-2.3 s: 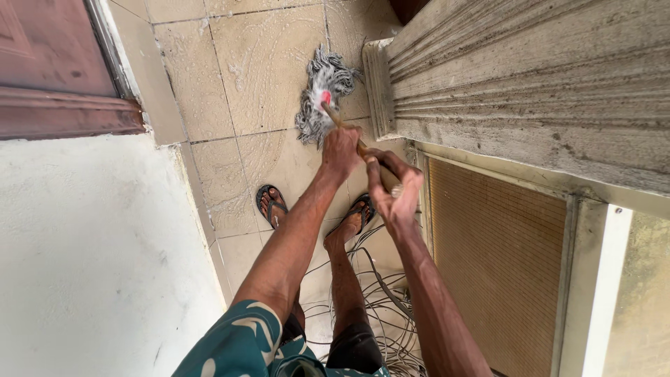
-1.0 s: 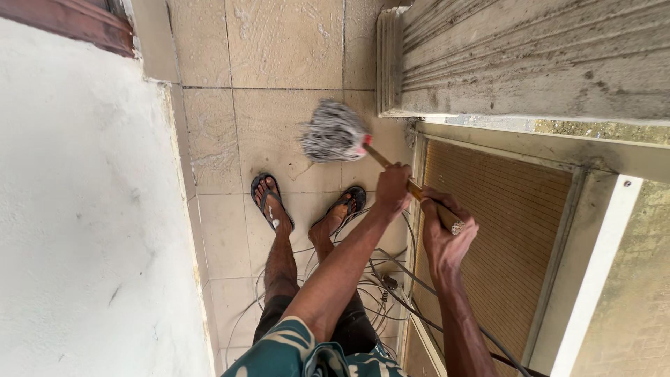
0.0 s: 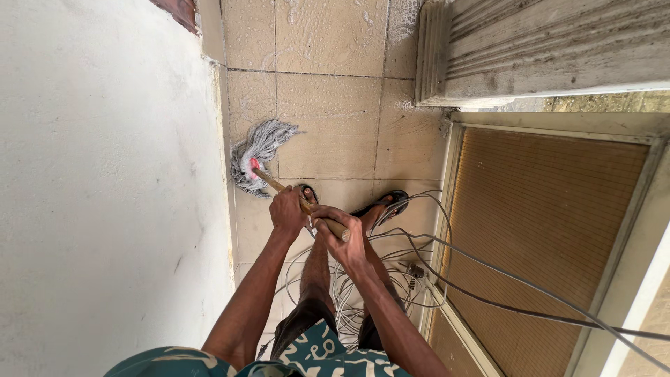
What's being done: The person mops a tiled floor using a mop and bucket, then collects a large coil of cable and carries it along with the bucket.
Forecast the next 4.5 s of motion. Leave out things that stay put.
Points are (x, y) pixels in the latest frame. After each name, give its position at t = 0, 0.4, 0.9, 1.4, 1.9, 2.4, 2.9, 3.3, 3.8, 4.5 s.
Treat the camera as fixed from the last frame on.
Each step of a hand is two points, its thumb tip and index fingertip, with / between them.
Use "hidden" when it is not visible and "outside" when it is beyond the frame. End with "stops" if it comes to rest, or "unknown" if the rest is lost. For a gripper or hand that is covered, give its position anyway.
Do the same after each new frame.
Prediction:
string mop with wooden handle: (264, 176) (357, 169) (388, 175) (272, 178) (270, 269) (291, 148) (334, 160) (354, 175) (389, 122) (379, 122)
left hand: (305, 205)/(299, 200) (389, 196)/(386, 199) (413, 216)/(404, 215) (297, 208)/(292, 208) (291, 270)/(285, 272) (304, 175)/(304, 178) (364, 186)/(355, 185) (405, 196)/(402, 193) (509, 117)/(512, 107) (492, 83)/(525, 41)
right hand: (322, 223)/(316, 216) (401, 221)/(398, 212) (420, 238)/(416, 230) (299, 243)/(296, 237) (281, 278)/(280, 274) (303, 213)/(297, 206) (362, 209)/(357, 202) (438, 207)/(434, 198) (543, 101)/(543, 98) (539, 98)/(539, 93)

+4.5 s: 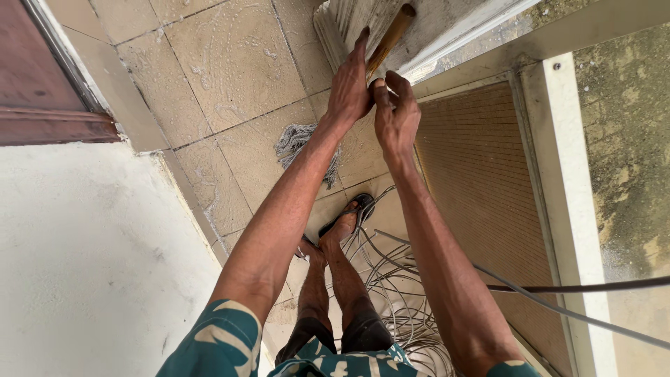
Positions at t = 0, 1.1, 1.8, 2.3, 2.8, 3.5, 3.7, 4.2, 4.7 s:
string mop with wooden handle: (327, 136) (315, 110) stops
large coil of grey cable: (406, 319) (406, 319) (406, 319) (406, 319) (406, 319) (406, 319) (375, 331) (373, 351) outside
left hand: (361, 77)/(362, 32) (502, 363)/(497, 344) outside outside outside (374, 340)/(381, 322) (372, 336)/(382, 314) (377, 347)/(384, 334) outside
right hand: (383, 83)/(392, 74) (526, 369)/(524, 343) outside outside outside (398, 345)/(406, 355) (396, 330)/(405, 352) (379, 335)/(372, 343) outside

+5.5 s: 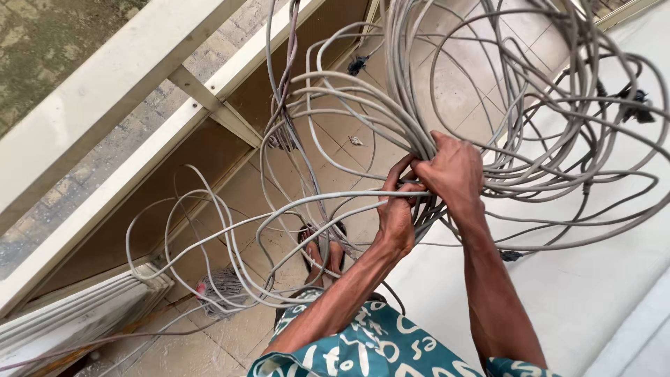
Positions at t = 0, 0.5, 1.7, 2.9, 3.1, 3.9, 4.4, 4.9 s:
large coil of grey cable: (450, 141) (575, 110) outside outside outside outside (137, 172) (137, 172)
left hand: (420, 189)/(413, 158) (554, 194)/(525, 113) unknown
right hand: (422, 165)/(432, 145) (535, 117)/(541, 85) outside outside outside outside outside (145, 199)/(112, 177)

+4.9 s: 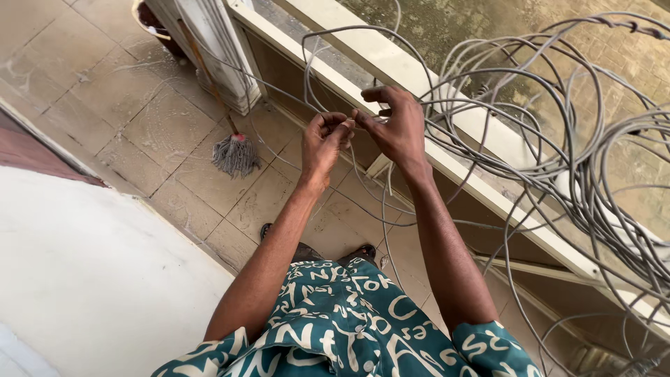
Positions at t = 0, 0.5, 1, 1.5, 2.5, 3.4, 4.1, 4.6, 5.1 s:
string mop with wooden handle: (232, 126) (232, 126) (232, 126) (232, 126) (221, 124) (213, 172) (187, 192) (231, 153) (297, 145)
left hand: (348, 123)/(346, 120) (182, 123)/(180, 118) (148, 118)/(147, 118) (150, 66)/(148, 66) (192, 105)/(169, 103) (173, 132)/(174, 144) (150, 145)/(153, 156) (217, 119)/(212, 125) (256, 126)/(253, 133)
right hand: (355, 114)/(367, 95) (196, 128)/(204, 111) (163, 105)/(174, 91) (171, 54)/(176, 31) (151, 72)/(152, 67) (154, 132)/(157, 132) (136, 141)/(136, 143) (187, 107)/(185, 110) (220, 123)/(222, 129)

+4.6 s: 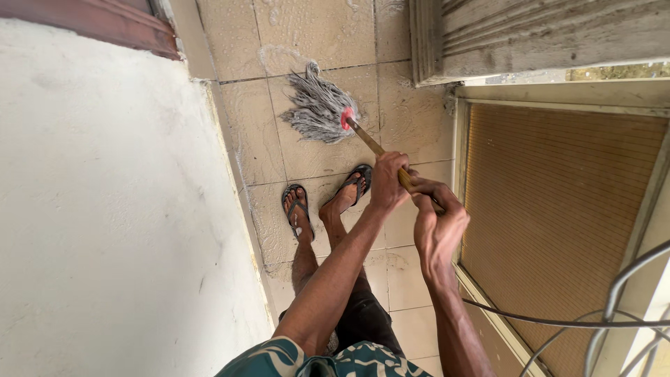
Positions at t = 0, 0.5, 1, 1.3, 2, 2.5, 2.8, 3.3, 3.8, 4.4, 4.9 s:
string mop with wooden handle: (358, 130) (432, 187) (434, 117) (368, 96) outside outside outside outside outside outside outside
left hand: (417, 169)/(402, 175) (441, 201)/(428, 203) (467, 154)/(445, 157) (426, 135)/(401, 135) outside outside outside outside outside unknown
right hand: (425, 197)/(413, 187) (422, 204)/(412, 204) (462, 174)/(446, 171) (424, 166)/(410, 164) outside unknown

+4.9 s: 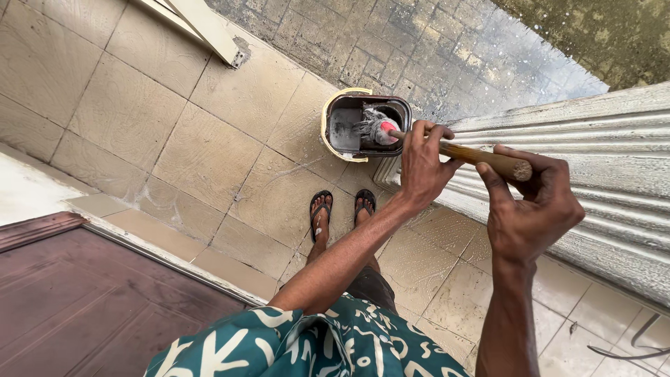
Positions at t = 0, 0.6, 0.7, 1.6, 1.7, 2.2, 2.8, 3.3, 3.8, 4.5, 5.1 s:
string mop with wooden handle: (397, 134) (399, 131) (398, 129) (406, 138) (410, 142) (425, 172) (464, 307) outside outside outside outside
left hand: (462, 159)/(452, 134) (448, 153)/(449, 139) (444, 149)/(446, 140) (466, 170)/(464, 159) (476, 169)/(473, 160) (496, 203)/(502, 194) (561, 357)/(567, 340) outside outside outside outside
right hand: (485, 158)/(514, 153) (460, 147)/(477, 139) (456, 146)/(472, 138) (473, 197)/(486, 194) (488, 201)/(505, 202) (537, 282)/(571, 287) outside outside outside outside outside

